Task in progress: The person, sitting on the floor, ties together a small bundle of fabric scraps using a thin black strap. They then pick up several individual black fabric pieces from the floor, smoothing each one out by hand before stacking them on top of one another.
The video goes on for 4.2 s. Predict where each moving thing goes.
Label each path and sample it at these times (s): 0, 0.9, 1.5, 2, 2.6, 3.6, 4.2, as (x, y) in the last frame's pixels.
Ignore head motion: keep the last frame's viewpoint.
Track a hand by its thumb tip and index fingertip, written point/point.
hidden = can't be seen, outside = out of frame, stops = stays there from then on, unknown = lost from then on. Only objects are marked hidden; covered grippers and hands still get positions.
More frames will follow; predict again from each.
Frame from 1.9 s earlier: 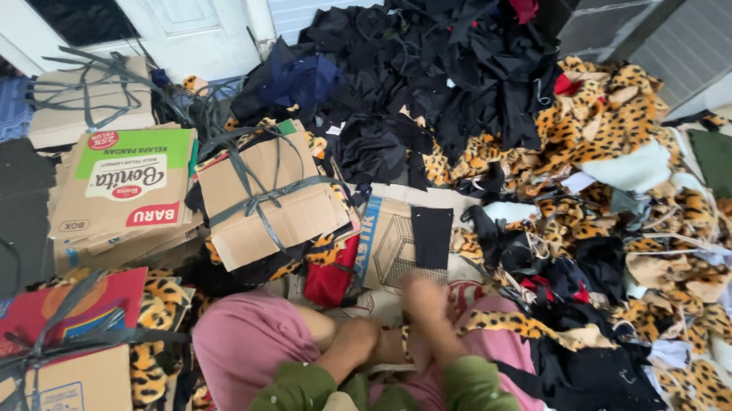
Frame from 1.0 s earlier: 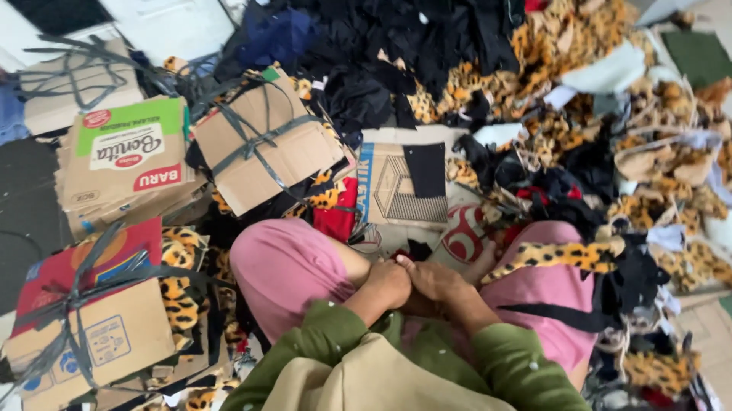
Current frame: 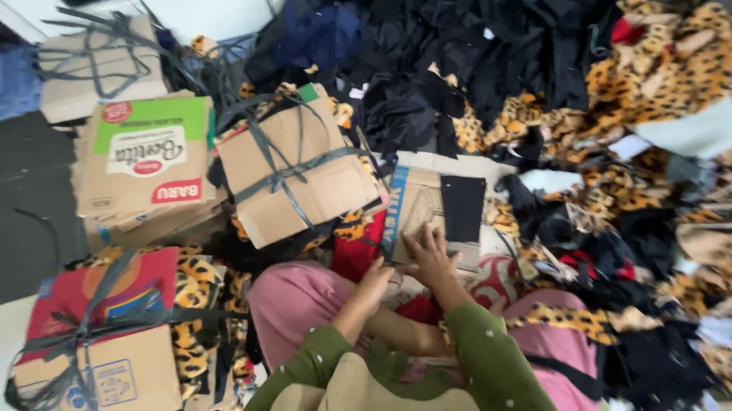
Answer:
cardboard sheet with blue stripe: (428, 217) (454, 217) (454, 213) (452, 213) (433, 238) (422, 226) (423, 233)
tapered black fabric piece: (462, 207) (478, 192) (479, 189) (474, 192) (456, 212) (454, 215) (457, 219)
left hand: (396, 273)/(385, 260) (360, 264)/(377, 258) (360, 256)/(379, 258) (364, 254)/(379, 255) (356, 258)/(366, 249) (355, 249)/(372, 248) (350, 251)/(366, 246)
right hand: (406, 276)/(407, 238) (448, 263)/(444, 255) (395, 235)/(396, 230) (413, 260)/(424, 232) (378, 272)/(377, 265) (433, 261)/(455, 234) (377, 246)/(375, 237)

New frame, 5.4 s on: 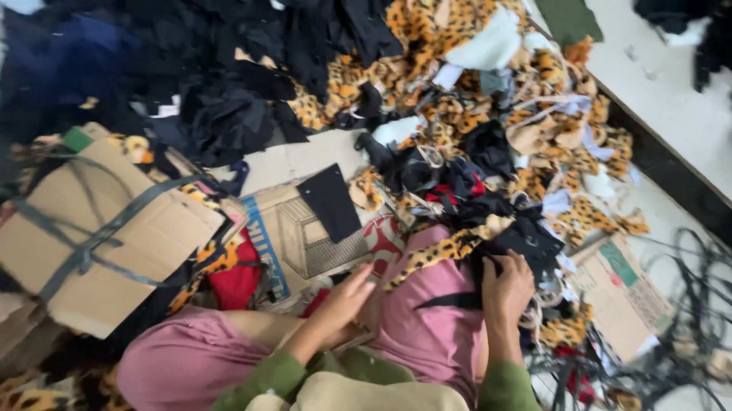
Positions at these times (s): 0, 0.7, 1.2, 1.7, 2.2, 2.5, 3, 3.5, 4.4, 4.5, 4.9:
long black fabric piece: (515, 253) (497, 252) (399, 286) (342, 309) (352, 307) (318, 281) (292, 323) (239, 316) (249, 281) (231, 340) (250, 377)
left hand: (371, 284)/(373, 264) (329, 290)/(337, 278) (325, 313)/(329, 288) (303, 316)/(308, 293) (248, 324)/(250, 290) (255, 327)/(256, 295) (242, 325)/(243, 317) (167, 337)/(159, 329) (242, 336)/(259, 320) (241, 372)/(242, 331) (247, 359)/(258, 332)
right hand: (483, 261)/(493, 260) (507, 243)/(512, 240) (328, 334)/(325, 327) (385, 309)/(389, 300) (299, 301)/(299, 287) (296, 279)/(307, 266) (305, 338)/(292, 305) (356, 309)/(349, 302) (233, 364)/(230, 319) (242, 399)/(224, 376) (266, 394)/(251, 393)

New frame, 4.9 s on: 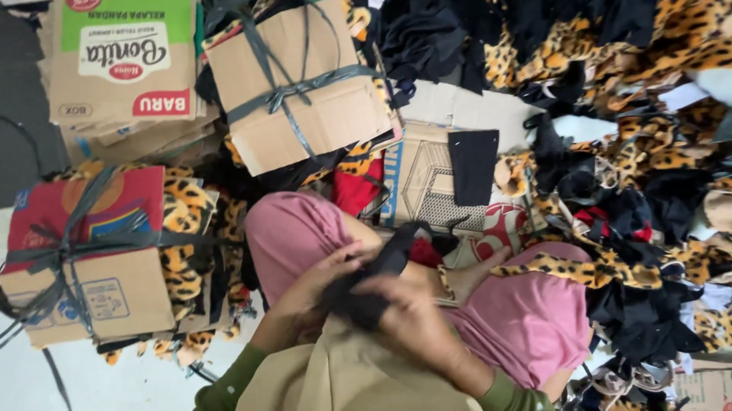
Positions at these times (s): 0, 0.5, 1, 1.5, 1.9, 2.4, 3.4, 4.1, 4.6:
long black fabric piece: (372, 277) (403, 251) (410, 234) (466, 136) (442, 174) (448, 163) (438, 177) stops
leopard print fabric strip: (566, 268) (566, 268) (566, 268) (566, 268) (566, 268) (566, 268) (566, 268) (550, 235) (493, 235)
crumpled black fabric scraps: (640, 314) (640, 314) (640, 314) (640, 314) (640, 314) (640, 314) (640, 314) (566, 289) (552, 240)
left hand: (354, 260)/(364, 243) (368, 273)/(374, 250) (366, 253)/(369, 238) (364, 249)/(379, 233) (364, 249)/(380, 234) (403, 236)/(413, 206) (508, 287)/(537, 259) (488, 270)/(492, 253) (443, 267)/(450, 249)
right hand: (375, 299)/(363, 291) (419, 221)/(447, 206) (425, 242)/(416, 219) (487, 134)/(482, 113) (427, 226)/(425, 192) (421, 196)/(430, 168) (570, 301)/(598, 277) (492, 294)/(497, 285) (574, 240)/(588, 246)

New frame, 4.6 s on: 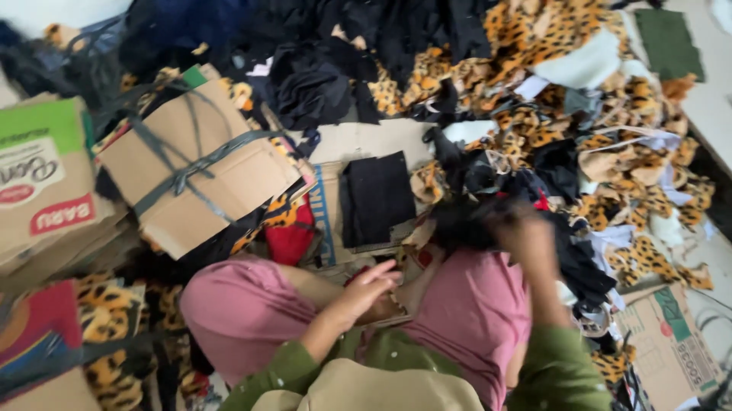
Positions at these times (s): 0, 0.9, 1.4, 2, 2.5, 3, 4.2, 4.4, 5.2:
leopard print fabric strip: (421, 237) (437, 236) (434, 245) stops
crumpled black fabric scraps: (475, 225) (481, 181) (479, 191) stops
small black fabric piece: hidden hidden hidden (497, 158) (352, 270) (328, 287) (353, 286) (361, 289) (342, 213)
left hand: (391, 281)/(393, 262) (359, 280)/(364, 267) (361, 279)/(368, 267) (355, 267)/(363, 249) (331, 270)/(338, 253) (321, 286)/(317, 267) (351, 315)/(348, 305) (347, 306)/(341, 306) (339, 260)/(312, 220)
right hand: (488, 220)/(502, 221) (461, 226)/(449, 219) (503, 186)/(505, 184) (523, 161)/(524, 170) (354, 270)/(353, 269) (371, 266)/(357, 250) (349, 263)/(336, 260) (369, 261)/(349, 249) (347, 240)/(350, 229)

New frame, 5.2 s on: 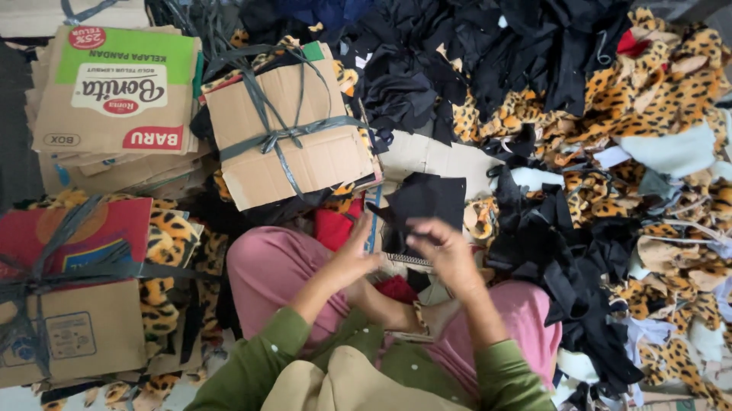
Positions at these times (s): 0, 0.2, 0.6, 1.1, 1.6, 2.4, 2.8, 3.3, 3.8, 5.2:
small black fabric piece: (400, 217) (399, 233) (392, 214) (381, 196) (388, 200) (385, 205) stops
wide black fabric piece: hidden hidden hidden hidden hidden (617, 269) (456, 322) (400, 325) (364, 275) (387, 290)
left hand: (385, 260)/(371, 213) (383, 270)/(373, 224) (379, 264)/(370, 219) (375, 254)/(384, 224) (377, 265)/(388, 231) (429, 280)/(430, 245) (426, 258)/(432, 247) (374, 322)/(385, 292) (340, 267)/(345, 231) (373, 308)/(378, 285)
right hand: (404, 244)/(411, 234) (396, 261)/(396, 255) (398, 194)/(405, 186) (380, 222)/(380, 196) (382, 222)/(384, 197) (654, 258)/(655, 268) (527, 238)/(502, 231) (428, 260)/(420, 251) (329, 352)/(318, 341) (415, 264)/(403, 246)

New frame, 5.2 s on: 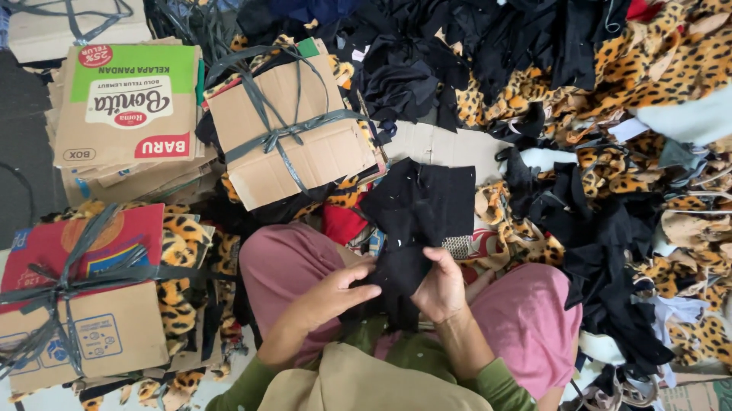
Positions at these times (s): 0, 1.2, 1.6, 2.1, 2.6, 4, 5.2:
wide black fabric piece: (395, 277) (368, 276) (390, 264) (410, 224) (424, 226) (408, 223) (408, 223)
narrow black fabric scrap: hidden (398, 293) (398, 293) (398, 293) (398, 293) (396, 280) (428, 239)
left hand: (381, 295)/(386, 273) (350, 248)/(376, 258) (350, 231)/(383, 247) (385, 236)/(382, 218) (377, 230)/(373, 214) (406, 294)/(411, 265) (357, 256)/(364, 233)
right hand: (421, 249)/(408, 233) (415, 240)/(380, 236) (432, 262)/(430, 253) (437, 217)/(440, 211) (409, 252)/(423, 250) (438, 231)/(420, 243) (458, 206)/(456, 208)

